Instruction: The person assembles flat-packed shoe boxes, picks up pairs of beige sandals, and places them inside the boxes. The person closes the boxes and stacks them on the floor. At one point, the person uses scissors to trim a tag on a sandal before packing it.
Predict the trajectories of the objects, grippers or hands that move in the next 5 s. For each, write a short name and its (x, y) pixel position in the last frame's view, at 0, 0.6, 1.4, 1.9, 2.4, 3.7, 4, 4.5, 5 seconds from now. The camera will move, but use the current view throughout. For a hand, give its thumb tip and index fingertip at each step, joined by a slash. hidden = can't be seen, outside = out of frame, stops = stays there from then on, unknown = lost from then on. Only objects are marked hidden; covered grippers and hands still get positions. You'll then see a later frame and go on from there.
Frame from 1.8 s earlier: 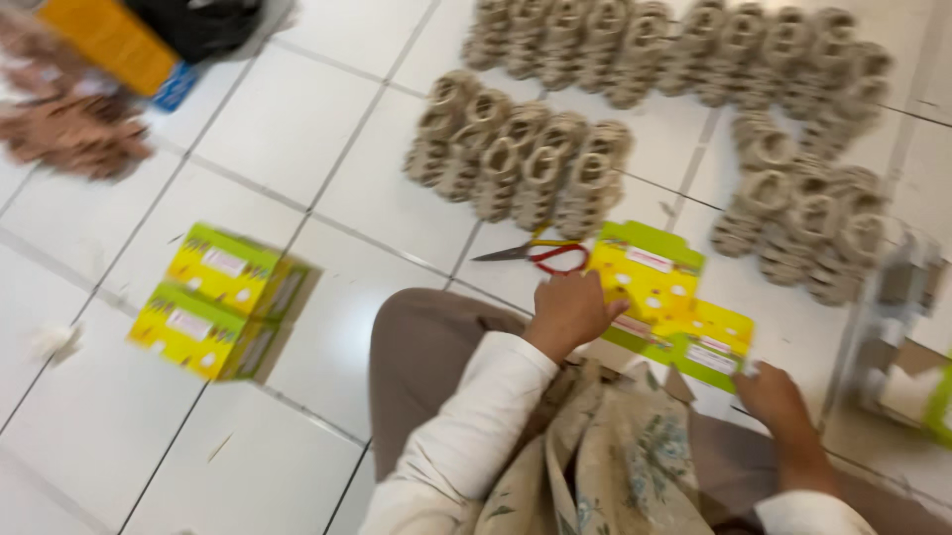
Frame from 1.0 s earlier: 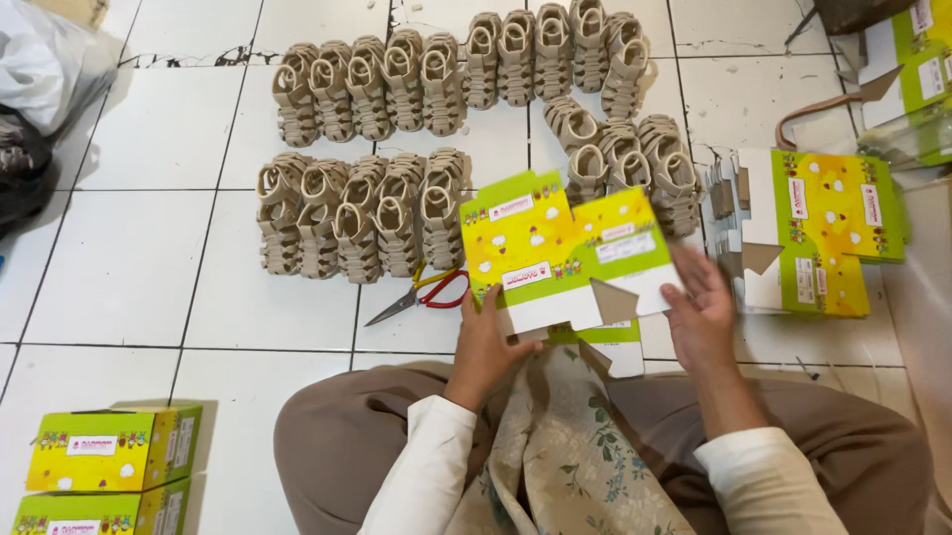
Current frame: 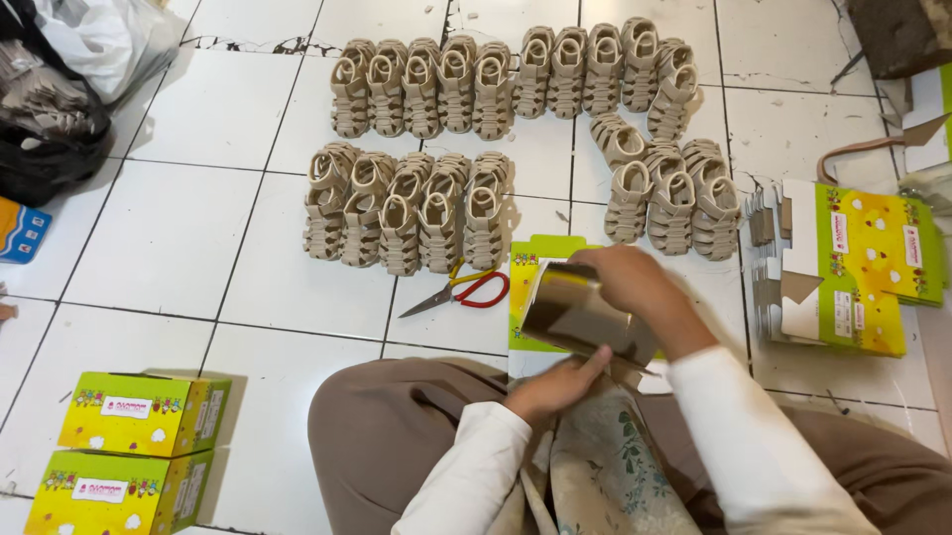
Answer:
yellow-green cardboard shoe box: (589, 312) (612, 309) (595, 324) (614, 302) (613, 297) (617, 288) (615, 283) (614, 294) (605, 296)
beige strappy sandal: (626, 202) (626, 202) (626, 202) (626, 202) (626, 202) (577, 182) (577, 181) (569, 216) (498, 240)
beige strappy sandal: (616, 140) (616, 140) (616, 140) (616, 140) (616, 140) (616, 140) (611, 152) (601, 180) (538, 191)
left hand: (614, 360)/(597, 387) (545, 315)/(535, 269) (555, 327)/(531, 282) (576, 310)/(567, 295) (598, 337)/(580, 265) (544, 304)/(559, 290) (545, 302)/(563, 291) (546, 301)/(563, 291) (454, 250)/(480, 235)
right hand: (602, 283)/(569, 263) (675, 277)/(670, 254) (611, 326)/(627, 301) (645, 314)/(659, 282) (599, 335)/(603, 338) (606, 179)/(604, 166) (631, 191)/(620, 182) (600, 223)/(596, 213) (559, 246)/(542, 221)

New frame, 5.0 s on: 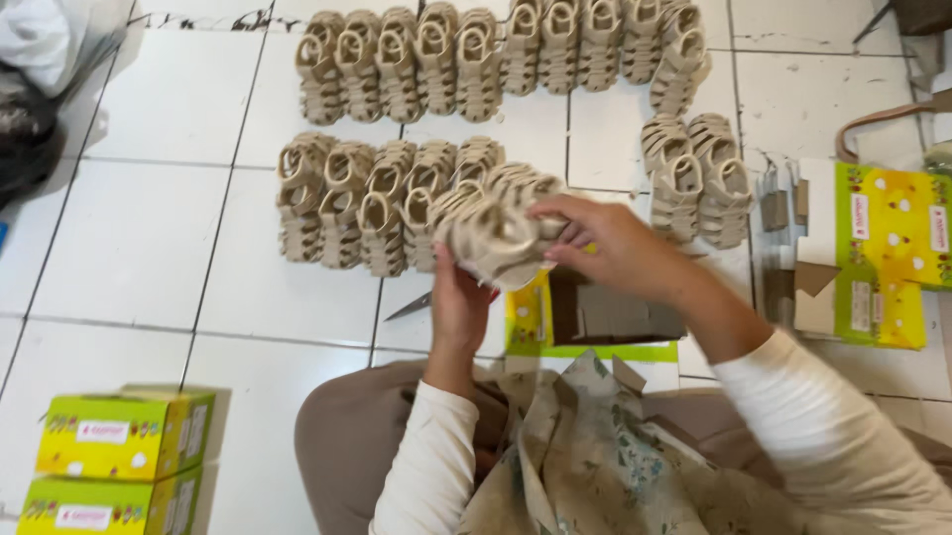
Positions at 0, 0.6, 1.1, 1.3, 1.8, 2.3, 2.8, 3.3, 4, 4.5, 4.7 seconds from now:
scissors with red and yellow handles: (421, 303) (466, 295) (472, 312) (474, 318) (486, 323) (469, 386) (448, 391) (451, 389) (449, 386) (459, 386) (458, 386)
beige strappy sandal: (488, 241) (378, 269) (389, 264) (382, 262) (287, 285) (342, 262) (363, 259) (368, 260) (383, 257) stops
beige strappy sandal: (528, 193) (455, 353) stops
left hand: (440, 253)/(469, 233) (337, 276)/(326, 248) (354, 275)/(341, 237) (348, 275)/(338, 237) (229, 332)/(265, 248) (300, 296)/(337, 232) (323, 291)/(363, 230) (327, 295)/(378, 231) (342, 290)/(382, 228) stops
right hand: (553, 252)/(535, 224) (476, 294)/(464, 282) (460, 301)/(451, 276) (472, 308)/(462, 289) (494, 353)/(491, 333) (477, 412)/(465, 352) (461, 425)/(448, 394) (456, 418)/(448, 391) (459, 411)/(448, 389) (468, 420)/(458, 381) (462, 413)/(458, 380)

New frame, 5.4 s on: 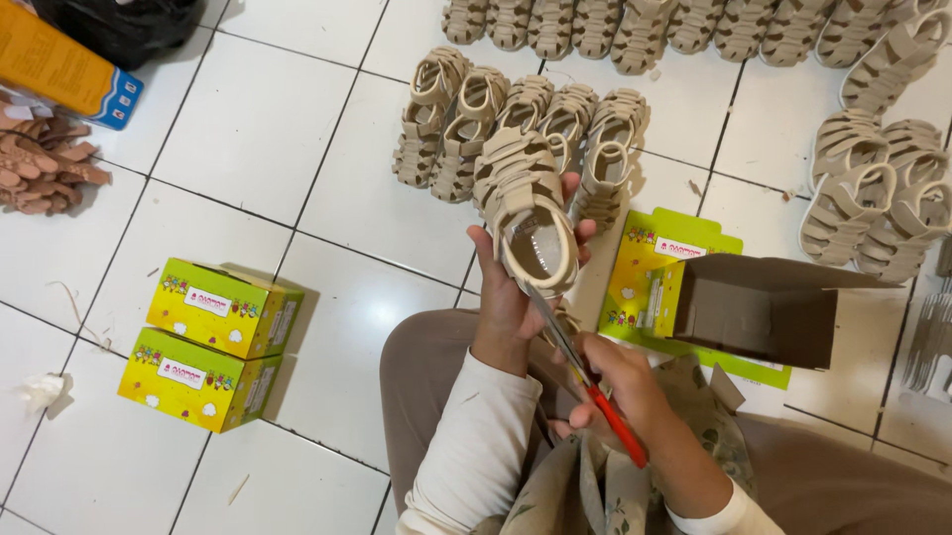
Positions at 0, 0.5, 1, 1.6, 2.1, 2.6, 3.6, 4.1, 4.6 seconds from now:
yellow-green cardboard shoe box: (747, 309) (747, 309) (747, 309) (747, 309) (747, 309) (747, 309) (747, 309) (723, 312) (734, 320)
scissors with red and yellow handles: (582, 376) (604, 375) (590, 377) (586, 311) (712, 324) (620, 366) (625, 355) (655, 380) (655, 380)
beige strappy sandal: (525, 208) (523, 210) (525, 206) (460, 214) (619, 273) (563, 267) (586, 271) (817, 318) (762, 323)
left hand: (467, 227)/(551, 174) (464, 221)/(547, 170) (472, 220)/(551, 172) (410, 216)/(435, 189) (548, 237)/(583, 233) (493, 226)/(590, 209) (521, 252)/(593, 228) (689, 327)/(693, 294) (678, 343)/(694, 271)
right hand: (567, 427)/(567, 353) (596, 414)/(580, 350) (580, 406)/(565, 356) (585, 316)/(597, 288) (672, 312)/(708, 298) (621, 372)/(626, 336) (618, 369)/(659, 323) (881, 356)/(835, 327) (780, 348)/(794, 339)

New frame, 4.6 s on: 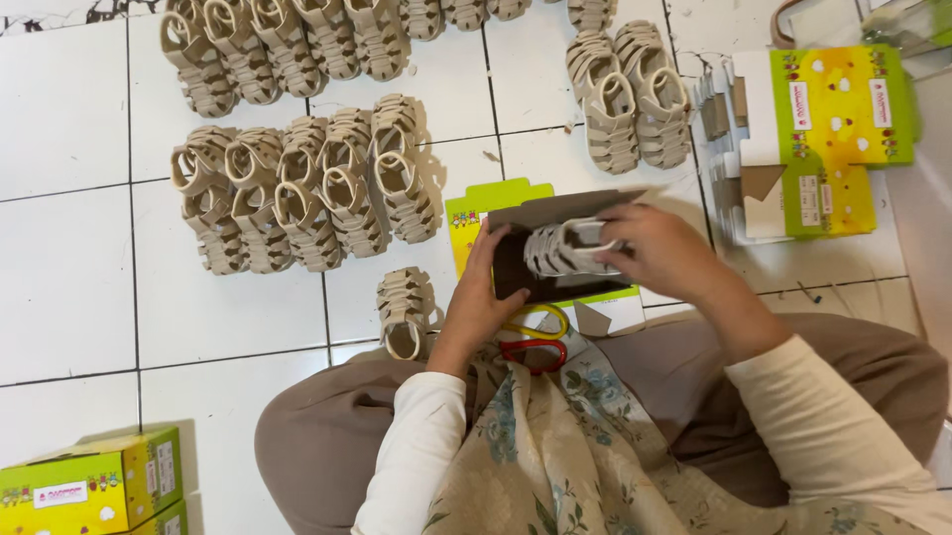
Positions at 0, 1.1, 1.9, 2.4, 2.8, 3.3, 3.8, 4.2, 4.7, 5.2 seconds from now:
beige strappy sandal: (403, 312) (393, 298) (572, 268) (568, 276) (564, 273) (560, 275) (560, 275) hidden hidden hidden
left hand: (526, 296)/(505, 229) (411, 300)/(364, 259) (510, 293)/(502, 237) (497, 293)/(501, 228) (528, 284)/(503, 229) (491, 282)/(480, 246) (513, 305)/(507, 275) (507, 291)/(472, 233) (565, 299)/(557, 231) (552, 290)/(555, 234)
right hand: (602, 260)/(611, 247) (637, 244)/(635, 232) (605, 294)/(583, 249) (603, 302)/(582, 265) (604, 292)/(585, 267) (636, 256)/(633, 238) (611, 295)/(608, 260) (594, 308)/(585, 244) (571, 301)/(563, 230) (580, 287)/(562, 232)

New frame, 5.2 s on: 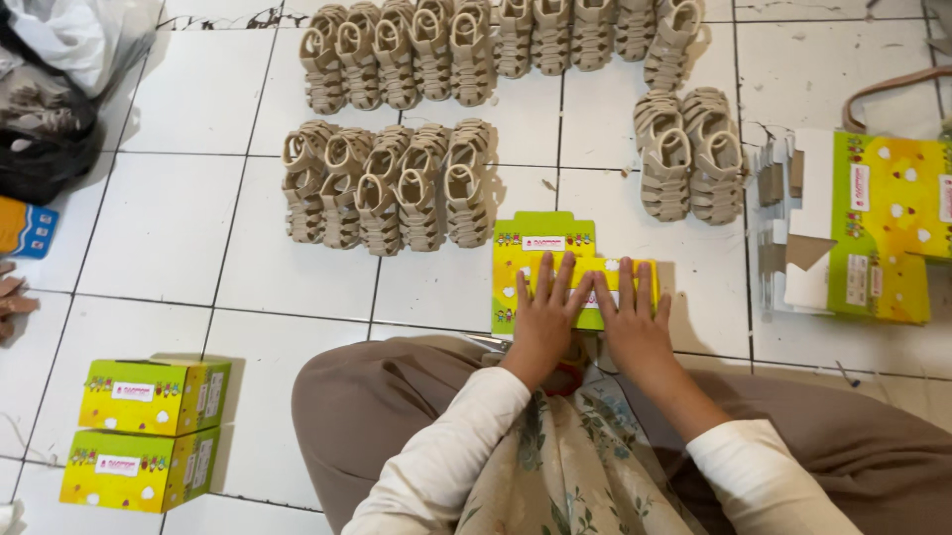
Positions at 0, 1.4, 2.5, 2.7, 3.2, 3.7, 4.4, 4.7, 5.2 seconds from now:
yellow-green cardboard shoe box: (589, 293) (115, 515) (152, 499) (152, 499) (152, 499) (152, 499) hidden hidden hidden
yellow-green cardboard shoe box: (535, 250) (535, 250) (559, 281) (545, 289) (582, 278) (599, 226) (553, 219) (592, 275) (596, 273)
left hand: (579, 320)/(591, 267) (143, 492)/outside (243, 341)/(227, 330) (475, 267)/(468, 255) (524, 291)/(508, 265) (565, 293)/(502, 227) (519, 276)/(569, 274) (579, 314)/(557, 320) (545, 279)/(528, 230)
right hand: (607, 323)/(598, 267) (621, 249)/(625, 242) (646, 269)/(663, 253) (644, 283)/(667, 263) (653, 290)/(671, 275) (726, 311)/(730, 235) (654, 287)/(613, 211) (587, 245)/(555, 231) (688, 213)/(686, 182)

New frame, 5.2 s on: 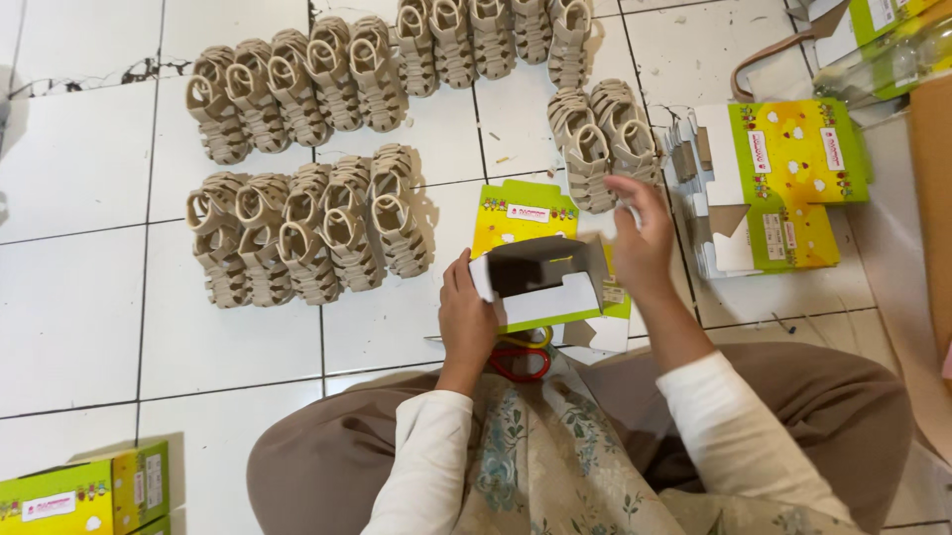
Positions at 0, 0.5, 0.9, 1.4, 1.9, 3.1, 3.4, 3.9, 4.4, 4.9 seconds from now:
yellow-green cardboard shoe box: (541, 282) (536, 289) (528, 297) (512, 260) (522, 261) stops
beige strappy sandal: (588, 166) (588, 166) (588, 166) (588, 166) (588, 166) (464, 297) (487, 304) (512, 313) (508, 317) (493, 314)
beige strappy sandal: (571, 113) (571, 113) (571, 113) (571, 113) (571, 113) (575, 346) (592, 339) stops
left hand: (494, 295)/(467, 250) (499, 289)/(469, 259) (500, 302)/(465, 266) (507, 304)/(467, 236) (513, 307)/(478, 236) (420, 299)/(460, 267) (442, 314)/(473, 281) (528, 332)/(473, 283) (527, 338)/(471, 293) (511, 331)/(457, 293)
right hand: (615, 207)/(606, 178) (550, 255)/(561, 240) (551, 291)/(565, 260) (549, 307)/(558, 290) (512, 297)/(518, 297) (598, 349)/(590, 338) (577, 322)/(576, 314) (558, 326)/(553, 315) (561, 331)/(561, 313) (545, 347)/(541, 338)

